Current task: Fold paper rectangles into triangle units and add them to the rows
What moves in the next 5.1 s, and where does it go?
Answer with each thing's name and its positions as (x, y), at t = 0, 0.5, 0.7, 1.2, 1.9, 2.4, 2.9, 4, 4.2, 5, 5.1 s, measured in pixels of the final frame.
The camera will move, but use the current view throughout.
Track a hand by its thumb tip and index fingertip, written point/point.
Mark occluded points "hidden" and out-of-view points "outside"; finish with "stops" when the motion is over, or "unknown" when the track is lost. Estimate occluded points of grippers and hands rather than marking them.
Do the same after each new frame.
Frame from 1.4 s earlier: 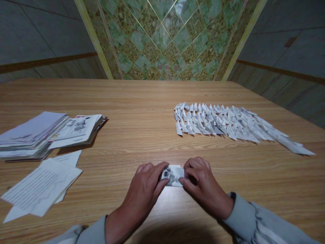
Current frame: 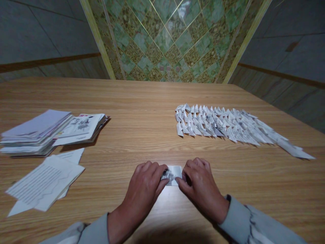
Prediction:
left hand: (165, 179)/(166, 172) (172, 191)/(175, 185) (170, 193)/(178, 186) (169, 194)/(174, 186) (161, 195)/(170, 187) (173, 180)/(180, 162) (174, 178)/(177, 184) (165, 178)/(159, 182) (165, 178)/(158, 181) (170, 183)/(169, 183) (169, 183)/(168, 184)
right hand: (178, 178)/(184, 183) (181, 177)/(184, 178) (183, 176)/(184, 177) (182, 177)/(181, 172) (184, 164)/(184, 166) (191, 157)/(191, 167) (192, 168)/(182, 170) (172, 180)/(177, 183) (173, 179)/(177, 182) stops

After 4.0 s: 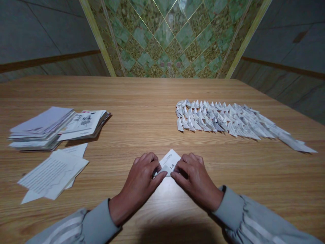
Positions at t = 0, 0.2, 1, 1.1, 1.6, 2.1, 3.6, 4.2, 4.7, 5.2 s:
left hand: (166, 171)/(159, 175) (165, 171)/(158, 174) (170, 175)/(169, 175) (169, 175)/(168, 176) (167, 173)/(168, 172) (171, 175)/(171, 175) (171, 191)/(177, 185) (169, 188)/(177, 182) stops
right hand: (172, 173)/(177, 175) (173, 171)/(177, 175) (176, 172)/(178, 174) (174, 172)/(177, 173) (172, 171)/(176, 174) (174, 171)/(176, 175) (174, 171)/(179, 167) (174, 170)/(178, 168) (174, 170)/(178, 167) (183, 160)/(181, 150)

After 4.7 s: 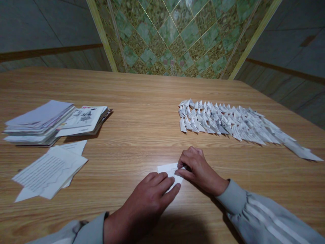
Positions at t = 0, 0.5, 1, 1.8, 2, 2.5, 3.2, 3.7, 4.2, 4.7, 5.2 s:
small printed paper: (172, 173) (173, 172) (174, 172) (175, 175) (175, 181) (179, 179) (174, 172) (176, 178) (175, 181) stops
left hand: (170, 195)/(180, 187) (170, 194)/(181, 186) (173, 196)/(178, 189) (167, 182)/(171, 175) (168, 184)/(173, 178) (171, 193)/(176, 183) (177, 202)/(181, 184) (172, 187)/(175, 187) (166, 181)/(169, 174) (166, 181)/(165, 175) (167, 182)/(164, 176)
right hand: (176, 173)/(180, 170) (185, 163)/(184, 152) (179, 182)/(178, 181) (179, 207)/(174, 202) (181, 193)/(175, 190) (183, 176)/(176, 171) (183, 173)/(183, 168) (182, 179)/(181, 172) (183, 177)/(184, 174) (184, 179)/(184, 176) (185, 180)/(184, 177)

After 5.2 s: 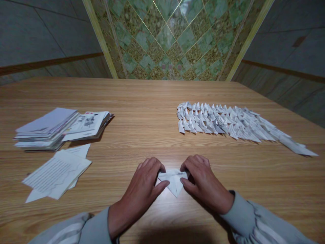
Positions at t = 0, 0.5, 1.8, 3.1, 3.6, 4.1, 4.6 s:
left hand: (167, 181)/(164, 175) (167, 181)/(165, 177) (166, 175)/(165, 177) (164, 192)/(171, 184) (164, 187)/(174, 179) (153, 188)/(162, 180) (168, 177)/(169, 173)
right hand: (184, 179)/(183, 175) (183, 177)/(179, 173) (178, 175)/(179, 179) (184, 186)/(186, 189) (177, 190)/(177, 184) (187, 183)/(190, 187) (184, 178)/(189, 181)

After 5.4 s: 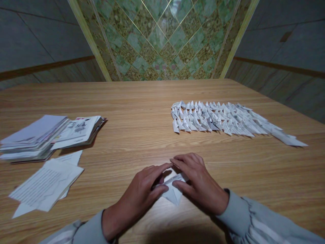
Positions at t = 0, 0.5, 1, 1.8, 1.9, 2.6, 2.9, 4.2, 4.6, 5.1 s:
small printed paper: (173, 188) (171, 174) (170, 174) (172, 174) (172, 174) (172, 174) (169, 172) (170, 175) (170, 178) (170, 183)
left hand: (167, 185)/(172, 166) (166, 183)/(170, 181) (164, 182)/(162, 184) (162, 176)/(159, 180) (162, 176)/(159, 180) (162, 177)/(155, 178) (162, 177)/(156, 178) (165, 177)/(166, 181) (170, 181)/(171, 180) (169, 180)/(172, 185)
right hand: (174, 181)/(170, 168) (175, 174)/(176, 180) (176, 179)/(179, 180) (182, 177)/(188, 180) (183, 177)/(189, 179) (183, 177)/(183, 173) (171, 191)/(172, 189) (173, 175)/(177, 180) (174, 176)/(174, 178) (171, 181)/(177, 183)

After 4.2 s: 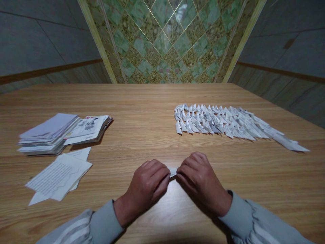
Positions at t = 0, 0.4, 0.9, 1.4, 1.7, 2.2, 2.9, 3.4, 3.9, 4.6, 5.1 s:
small printed paper: (173, 173) (173, 175) (173, 180) (173, 169) (170, 159) (179, 160) (171, 177) (172, 176) (172, 175) (164, 176) (169, 181)
left hand: (168, 175)/(169, 179) (173, 178)/(174, 178) (172, 177)/(175, 182) (162, 165)/(162, 170) (156, 159)/(156, 163) (162, 169)/(169, 172) (175, 174)/(174, 169) (173, 177)/(173, 168) (179, 182)/(174, 163) (169, 182)/(172, 160) (168, 179)/(172, 162)
right hand: (176, 173)/(179, 178) (177, 173)/(177, 176) (175, 177)/(180, 180) (183, 166)/(187, 171) (193, 155)/(197, 162) (184, 164)/(180, 164) (173, 185)/(165, 164) (176, 178)/(169, 163) (174, 183)/(166, 166) (173, 180)/(168, 176) (178, 181)/(170, 178)

